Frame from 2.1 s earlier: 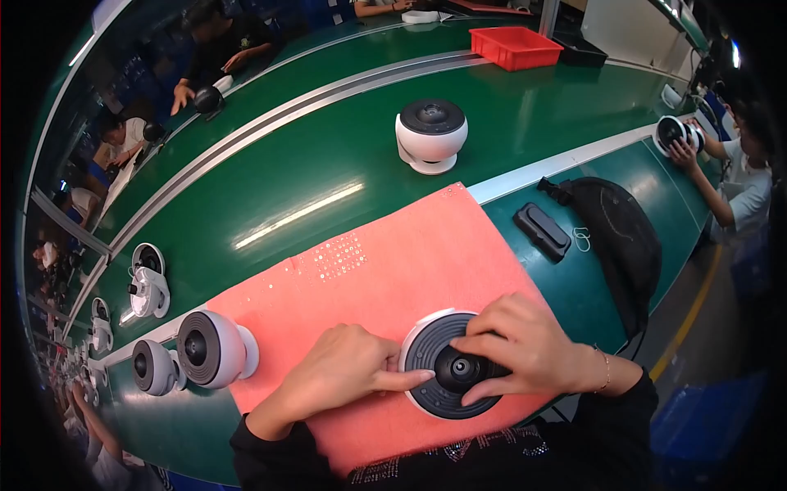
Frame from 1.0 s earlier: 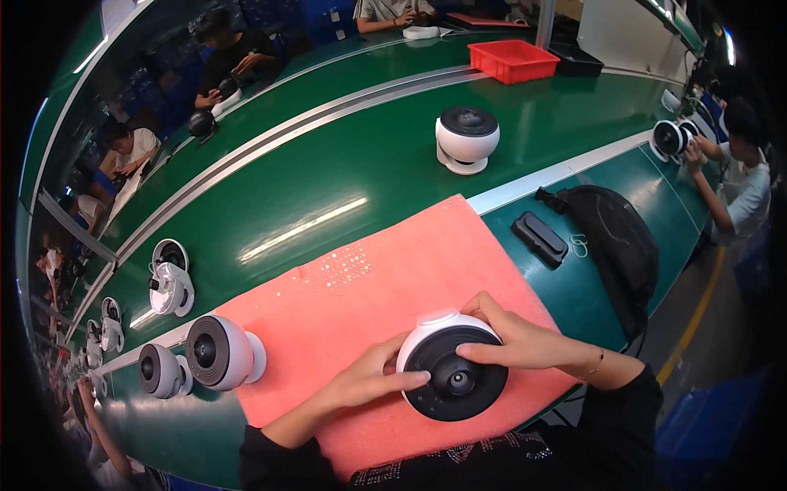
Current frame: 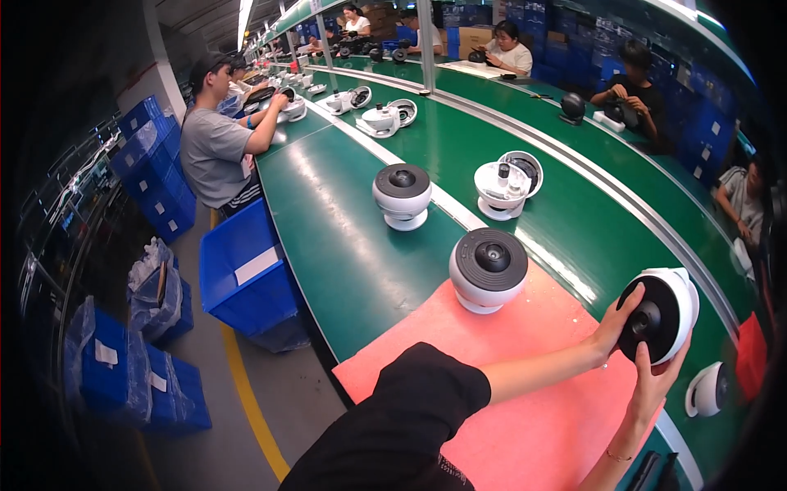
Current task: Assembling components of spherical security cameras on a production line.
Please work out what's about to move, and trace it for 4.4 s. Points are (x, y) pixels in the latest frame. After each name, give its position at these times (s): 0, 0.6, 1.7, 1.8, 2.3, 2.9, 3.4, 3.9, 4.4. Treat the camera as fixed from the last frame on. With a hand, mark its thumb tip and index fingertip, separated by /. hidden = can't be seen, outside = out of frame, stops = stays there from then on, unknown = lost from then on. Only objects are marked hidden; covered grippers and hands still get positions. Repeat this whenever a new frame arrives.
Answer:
white spherical camera with black face: (658, 317) (639, 329) (666, 322) (668, 329) (675, 334) (677, 343) (682, 350) (698, 334) (698, 334)
white spherical camera with black face: (504, 187) (504, 187) (504, 187) (504, 187) (504, 187) (572, 225) (594, 226) (633, 267) (631, 231)
left hand: (640, 285)/(649, 293) (631, 312)/(634, 307) (621, 326)/(621, 287) (622, 329)/(624, 293) (606, 293)/(574, 256) (552, 221)/(534, 220) (564, 217)/(555, 212) (595, 223)/(594, 237) (571, 214)/(582, 228)
right hand: (646, 344)/(684, 320) (648, 347)/(658, 334) (660, 331)/(657, 334) (668, 338)/(656, 340) (677, 347)/(663, 345) (682, 357)/(669, 357) (689, 366)/(682, 378) (616, 372)/(617, 355) (639, 379)/(635, 365)

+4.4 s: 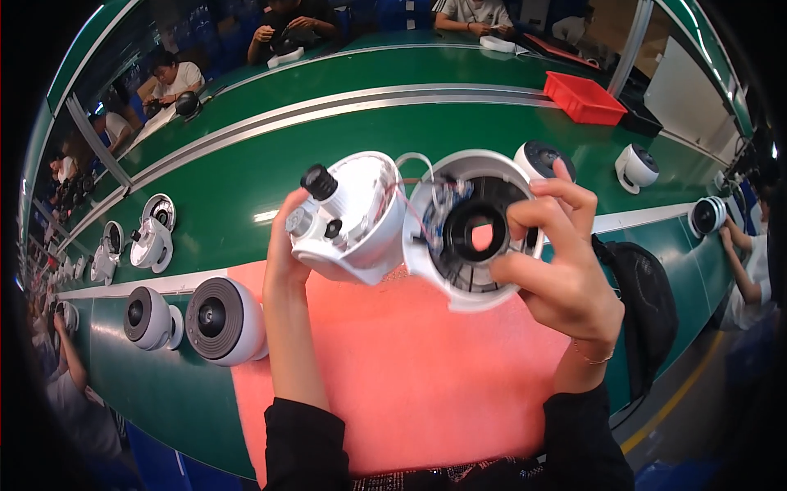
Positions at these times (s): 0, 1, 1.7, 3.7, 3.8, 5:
white spherical camera with black face: (350, 218) (412, 394) (370, 395) (331, 400) (329, 399) (296, 411)
left hand: (303, 189)/(326, 187) (352, 308)/(357, 304) (303, 423)/(314, 400) (253, 423)/(226, 409) (252, 424)/(225, 409) (217, 424)/(200, 401)
right hand: (525, 271)/(509, 275) (425, 407)/(418, 361) (379, 396)/(380, 370) (310, 366)/(345, 383) (307, 367)/(343, 383) (247, 382)/(256, 353)

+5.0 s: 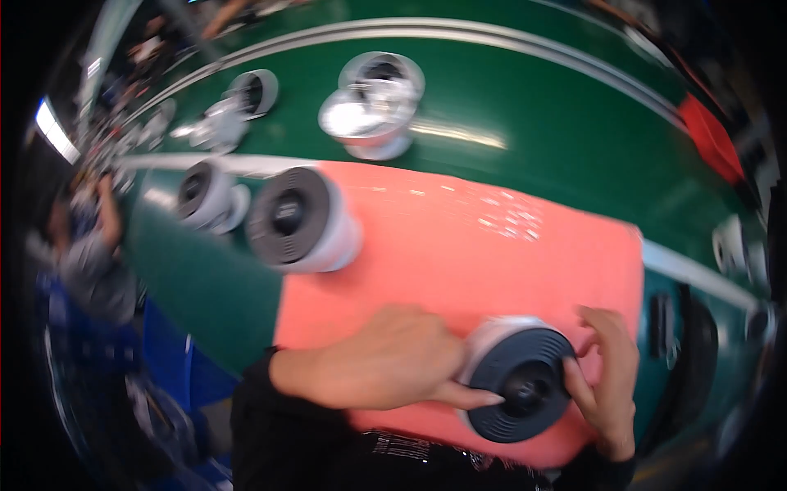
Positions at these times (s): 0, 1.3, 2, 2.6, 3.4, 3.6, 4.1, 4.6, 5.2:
white spherical camera with black face: (516, 381) (515, 377) (587, 306) (610, 145) (673, 174) (649, 172) (671, 192) stops
white spherical camera with black face: (370, 113) (370, 113) (370, 113) (370, 113) (508, 132) (517, 130) (511, 154) (467, 386) (453, 434)
left hand: (474, 409)/(420, 370) (507, 376)/(480, 352) (525, 354)/(518, 187) (490, 86)/(544, 75) (530, 156)/(502, 156) (525, 155)/(492, 153) (479, 108)/(482, 117) (550, 370)/(530, 370) (366, 441)/(353, 420)
right hand: (555, 360)/(574, 329) (557, 346)/(556, 312) (582, 313)/(624, 170) (587, 247)/(693, 153) (701, 208)/(666, 179) (672, 191)/(648, 184) (597, 268)/(638, 228) (552, 490)/(581, 454) (489, 461)/(508, 401)

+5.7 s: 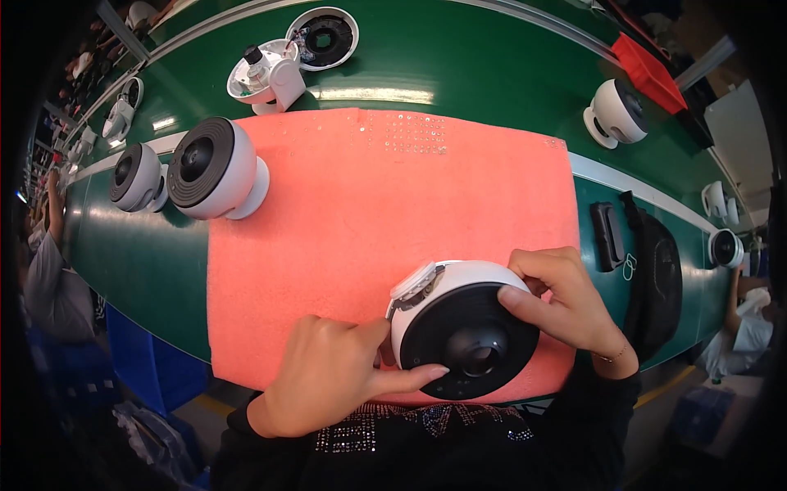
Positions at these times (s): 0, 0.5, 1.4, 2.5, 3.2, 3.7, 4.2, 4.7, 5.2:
white spherical camera with black face: (465, 329) (420, 330) (341, 288) outside (512, 55) stops
white spherical camera with black face: (267, 76) (267, 76) (267, 76) (267, 76) (330, 54) (313, 62) (298, 320) (283, 327) (252, 322)
left hand: (431, 376)/(374, 357) (387, 363)/(333, 350) (333, 363)/(318, 249) (312, 21)/(381, 41) (307, 65)/(319, 73) (283, 42)/(308, 52) (376, 278)/(385, 275) (233, 351)/(246, 308) (233, 355)/(212, 309)
right hand: (494, 303)/(515, 300) (443, 299)/(479, 286) (340, 352)/(369, 231) (452, 21)/(452, 21) (455, 72)/(477, 82) (435, 226)/(433, 211) (388, 371)/(397, 302) (318, 384)/(343, 333) (291, 337)/(331, 333)

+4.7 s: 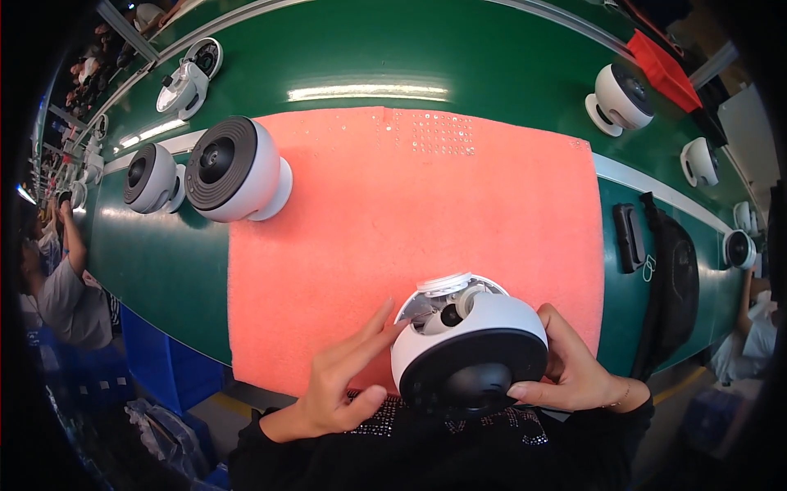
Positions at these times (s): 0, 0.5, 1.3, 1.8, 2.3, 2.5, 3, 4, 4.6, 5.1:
white spherical camera with black face: (467, 346) (440, 346) (392, 340) (363, 333) (302, 257) (256, 202) (237, 54) (329, 44) stops
white spherical camera with black face: (184, 86) (184, 86) (184, 86) (184, 86) (184, 86) (184, 86) (184, 86) (227, 72) (239, 65) (265, 274)
left hand: (394, 381)/(396, 330) (396, 385)/(353, 336) (348, 366)/(304, 333) (318, 353)/(281, 314) (280, 319)/(259, 197) (238, 249)/(230, 137) (188, 79)/(247, 33) (219, 84)/(224, 86) (254, 41)/(278, 48) (343, 260)/(350, 261)
right hand: (508, 394)/(517, 343) (488, 355)/(505, 345) (425, 343)/(441, 309) (363, 373)/(351, 292) (281, 301)/(340, 206) (233, 222)/(299, 116) (239, 125)/(296, 13) (359, 89)/(396, 85) (407, 169)/(363, 136) (305, 301)/(305, 240)

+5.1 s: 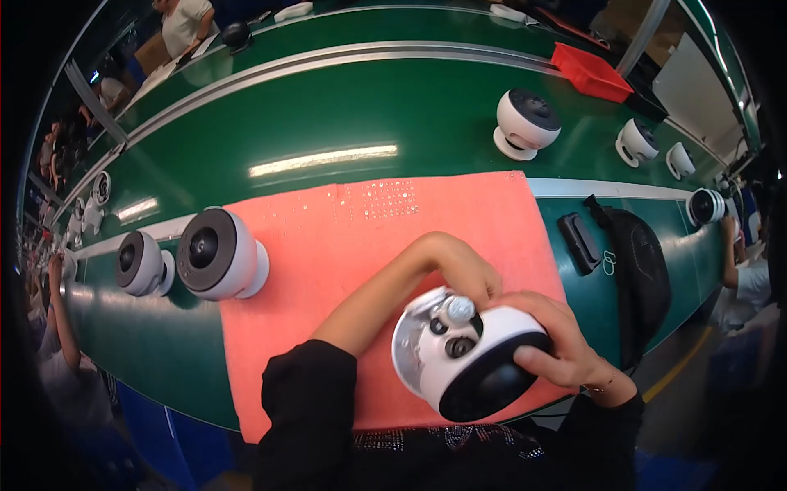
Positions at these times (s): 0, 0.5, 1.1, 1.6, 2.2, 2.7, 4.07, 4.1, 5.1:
white spherical camera with black face: (457, 350) (450, 339) (440, 335) (428, 329) (411, 331) (411, 335) (356, 120) (367, 122) (404, 120)
white spherical camera with black face: (221, 254) (221, 254) (221, 254) (221, 254) (221, 254) (221, 254) (221, 254) (221, 254) (313, 255)
left hand: (482, 318)/(473, 320) (425, 363)/(407, 326) (407, 359)/(354, 340) (400, 357)/(350, 335) (394, 340)/(402, 312) (394, 334)/(402, 316) (300, 152)/(312, 138) (309, 173)/(304, 150) (316, 311)/(254, 235)
right hand: (514, 356)/(500, 302) (473, 322)/(468, 286) (452, 298)/(472, 287) (457, 378)/(426, 339) (445, 304)/(464, 308) (449, 308)/(464, 309) (375, 136)/(388, 109) (395, 127)/(394, 118) (302, 319)/(273, 210)

